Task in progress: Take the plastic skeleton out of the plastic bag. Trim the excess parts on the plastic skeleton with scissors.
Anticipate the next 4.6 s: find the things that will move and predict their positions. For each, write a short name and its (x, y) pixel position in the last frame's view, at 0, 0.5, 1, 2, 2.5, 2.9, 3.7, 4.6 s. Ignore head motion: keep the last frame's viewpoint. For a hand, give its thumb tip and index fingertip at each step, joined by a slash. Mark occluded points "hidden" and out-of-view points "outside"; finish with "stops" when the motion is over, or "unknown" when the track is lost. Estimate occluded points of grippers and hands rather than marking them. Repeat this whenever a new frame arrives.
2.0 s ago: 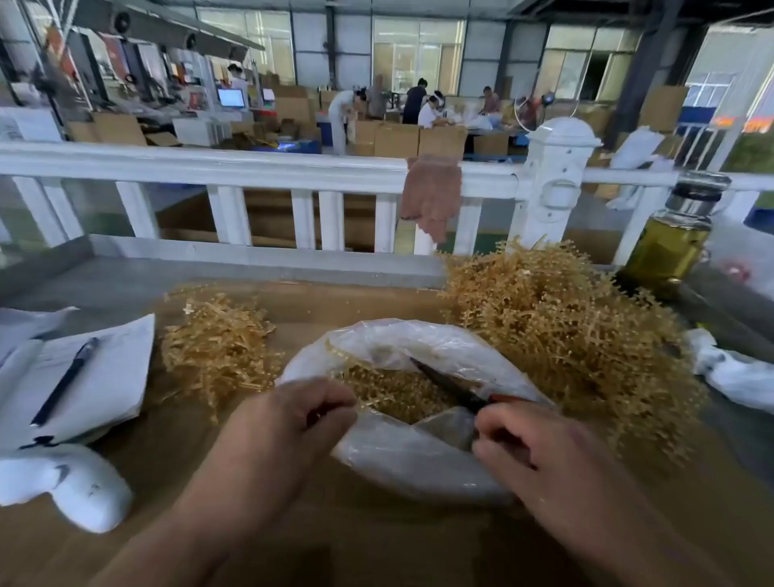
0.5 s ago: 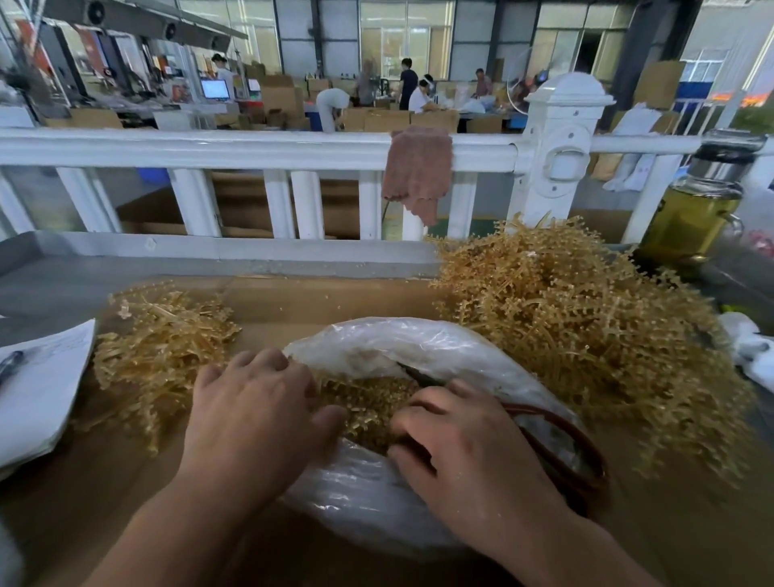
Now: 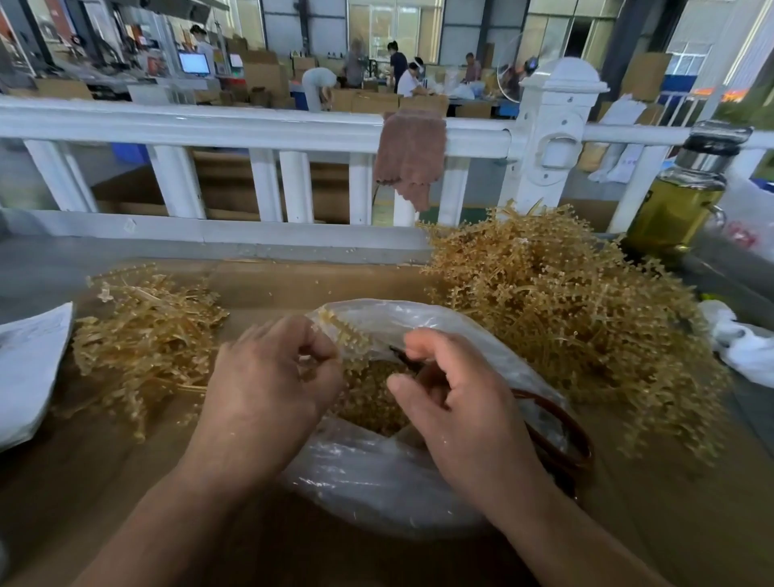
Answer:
red-handled scissors: (532, 418) (532, 418) (532, 418) (532, 418) (532, 418) (532, 418) (488, 390) (474, 369)
amber plastic skeleton: (345, 335) (376, 351) (380, 358) (380, 347) (386, 323) (365, 319) (346, 308) (329, 303)
left hand: (336, 364)/(329, 372) (362, 345)/(360, 350) (383, 367)/(357, 313) (344, 327)/(352, 309) (385, 340)/(377, 344) (358, 324)/(363, 317) (327, 319)/(329, 325) (318, 314)/(316, 322)
right hand: (393, 377)/(397, 335) (414, 345)/(407, 322) (421, 350)/(405, 332) (399, 378)/(406, 327) (419, 359)/(423, 319) (468, 357)/(470, 334) (484, 408)/(508, 384) (451, 454)/(444, 356)

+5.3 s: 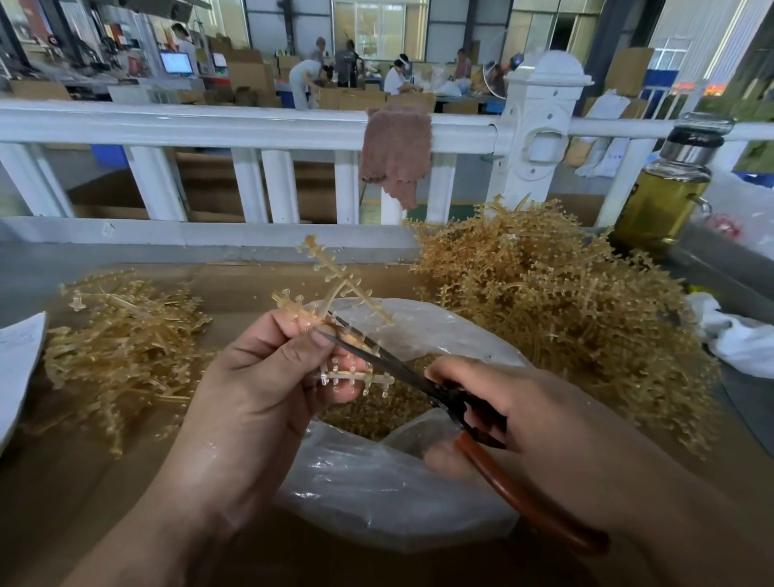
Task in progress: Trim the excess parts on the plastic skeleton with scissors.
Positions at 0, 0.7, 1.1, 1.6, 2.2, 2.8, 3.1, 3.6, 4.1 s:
red-handled scissors: (451, 399) (451, 396) (452, 397) (449, 399) (443, 396) (441, 396) (440, 397) stops
left hand: (342, 343)/(327, 338) (340, 341)/(321, 344) (340, 342)/(324, 344) (336, 349)/(330, 355) (337, 344)/(331, 347) (324, 339)/(326, 345) (327, 340)/(326, 343) (326, 342)/(325, 345) (332, 332)/(327, 344)
right hand: (423, 467)/(418, 375) (426, 464)/(412, 366) (425, 464)/(417, 380) (426, 461)/(424, 376) (420, 452)/(420, 383) (408, 439)/(411, 389) (413, 442)/(421, 382) (416, 442)/(424, 383) (411, 441)/(410, 364)

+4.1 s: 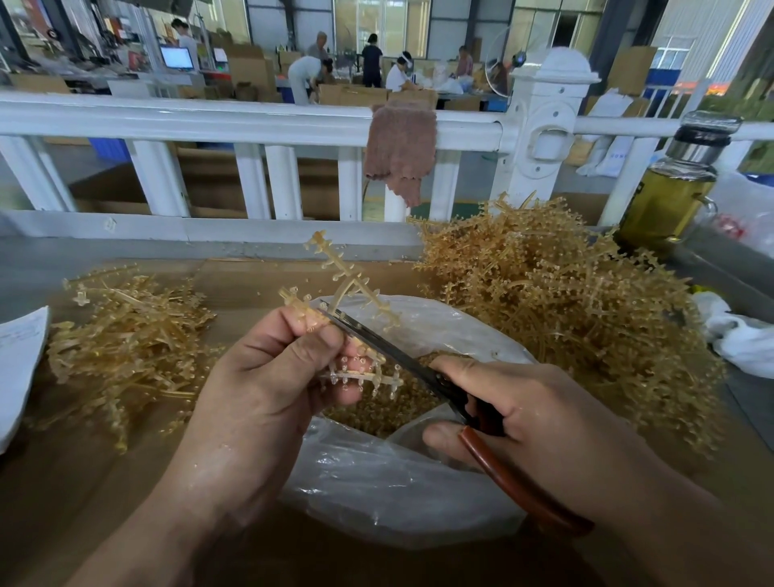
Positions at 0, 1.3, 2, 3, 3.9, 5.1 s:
red-handled scissors: (456, 396) (454, 393) (461, 391) (462, 396) (482, 379) (452, 393)
amber plastic skeleton: (342, 316) (349, 318) (336, 312) (337, 310) (334, 308) (360, 338)
left hand: (345, 329)/(339, 341) (338, 328)/(340, 336) (324, 317)/(324, 335) (322, 321)/(326, 338) (312, 318)/(322, 335) (341, 339)/(347, 338)
right hand: (426, 439)/(422, 362) (433, 436)/(427, 366) (440, 443)/(445, 363) (440, 442)/(441, 372) (453, 428)/(431, 365) (422, 442)/(411, 364)

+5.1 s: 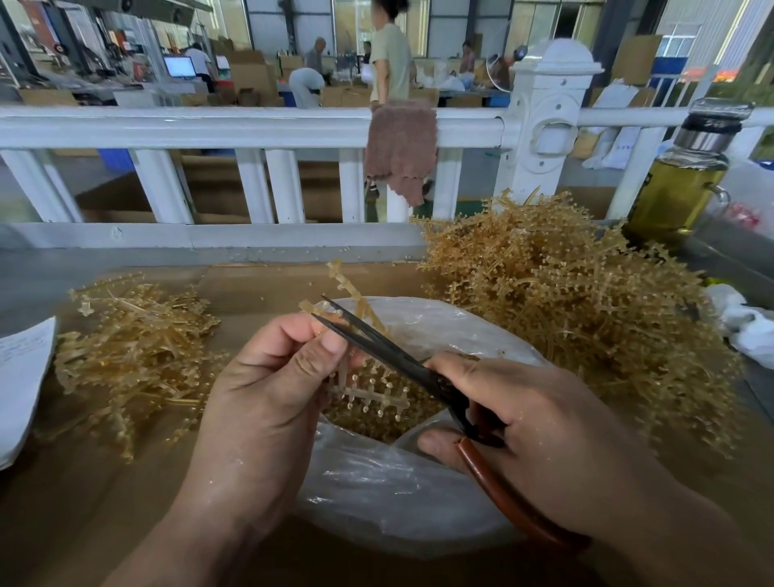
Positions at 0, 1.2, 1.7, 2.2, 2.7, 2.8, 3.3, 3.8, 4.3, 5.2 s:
amber plastic skeleton: (358, 345) (363, 359) (363, 358) (363, 357) (364, 361) (365, 362) (366, 363) (366, 365) (366, 364) (372, 364)
left hand: (338, 347)/(344, 345) (345, 339)/(346, 351) (345, 333)/(344, 352) (342, 342)/(348, 353) (330, 328)/(340, 347) (332, 332)/(339, 349) (333, 333)/(340, 354) (330, 336)/(341, 360) (331, 335)/(341, 356) (337, 337)/(351, 357)
right hand: (423, 451)/(411, 370) (419, 442)/(416, 382) (422, 435)/(420, 386) (426, 437)/(415, 373) (415, 445)/(414, 384) (419, 442)/(416, 366) (416, 436)/(421, 397) (414, 435)/(426, 402) (414, 434)/(417, 389) (417, 435)/(412, 371)

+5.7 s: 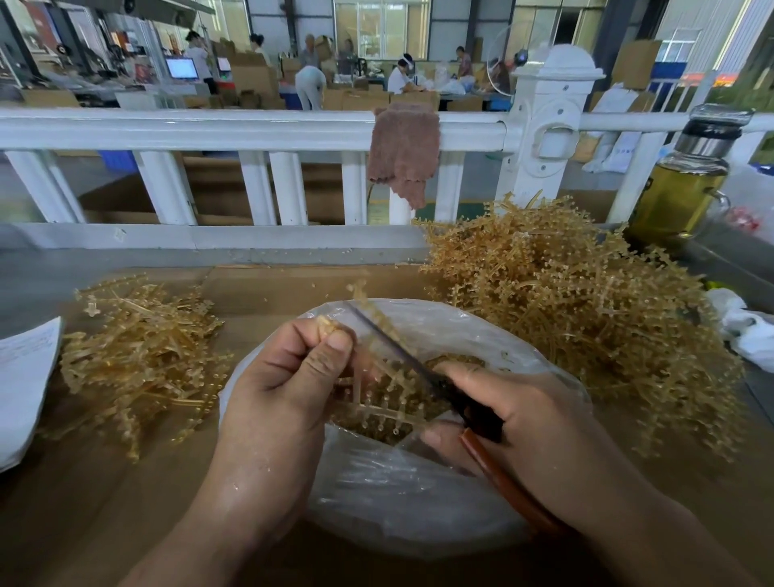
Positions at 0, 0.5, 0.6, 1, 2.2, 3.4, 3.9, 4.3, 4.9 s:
red-handled scissors: (457, 399) (495, 339) (499, 336) (548, 317) (458, 399) (464, 398) (463, 401) stops
amber plastic skeleton: (375, 363) (404, 369) (411, 370) (435, 342) (302, 277) (315, 281) (327, 292) (352, 297) (365, 305)
left hand: (340, 337)/(351, 363) (366, 343)/(374, 355) (384, 341)/(378, 358) (406, 379)/(423, 347) (279, 309)/(287, 313) (286, 315)/(295, 314) (303, 317)/(309, 333) (317, 329)/(324, 345) (341, 327)/(346, 346)
right hand: (424, 430)/(421, 377) (442, 389)/(448, 318) (446, 388)/(452, 316) (475, 354)/(504, 284) (426, 460)/(426, 372) (432, 459)/(430, 386) (427, 459)/(424, 390) (420, 459)/(420, 400) (422, 453)/(426, 393)

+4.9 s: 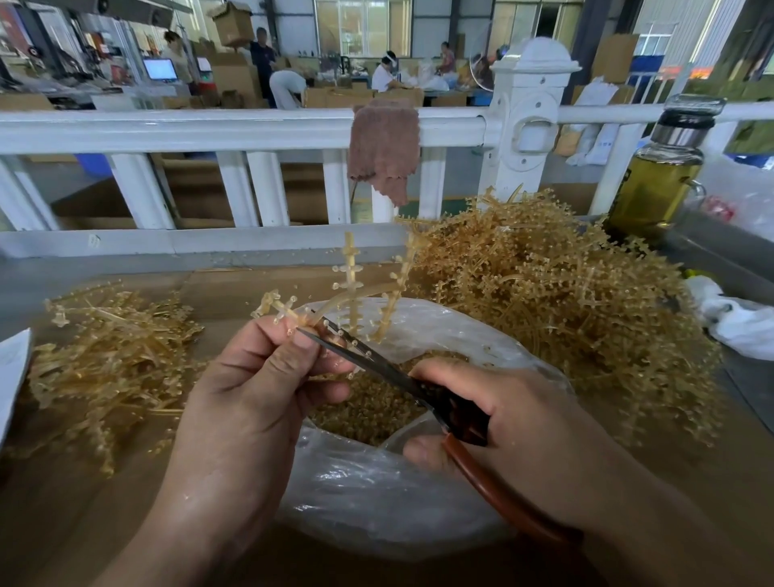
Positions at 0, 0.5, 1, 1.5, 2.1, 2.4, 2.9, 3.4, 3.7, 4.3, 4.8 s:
amber plastic skeleton: (339, 305) (341, 304) (330, 304) (327, 303) (327, 302) (312, 298) (315, 299) (313, 301) (311, 303) (314, 307) (321, 307)
left hand: (315, 329)/(320, 348) (312, 336)/(322, 349) (305, 336)/(317, 358) (310, 331)/(313, 358) (303, 334)/(315, 356) (290, 328)/(298, 352) (293, 325)/(301, 349) (290, 333)/(297, 355) stops
right hand: (400, 455)/(405, 392) (405, 448)/(409, 390) (397, 441)/(402, 397) (400, 440)/(399, 376) (400, 438)/(399, 387) (406, 441)/(422, 407) (407, 442)/(425, 360) (408, 439)/(422, 395) (402, 438)/(418, 375) (399, 440)/(408, 366) (404, 436)/(420, 376)

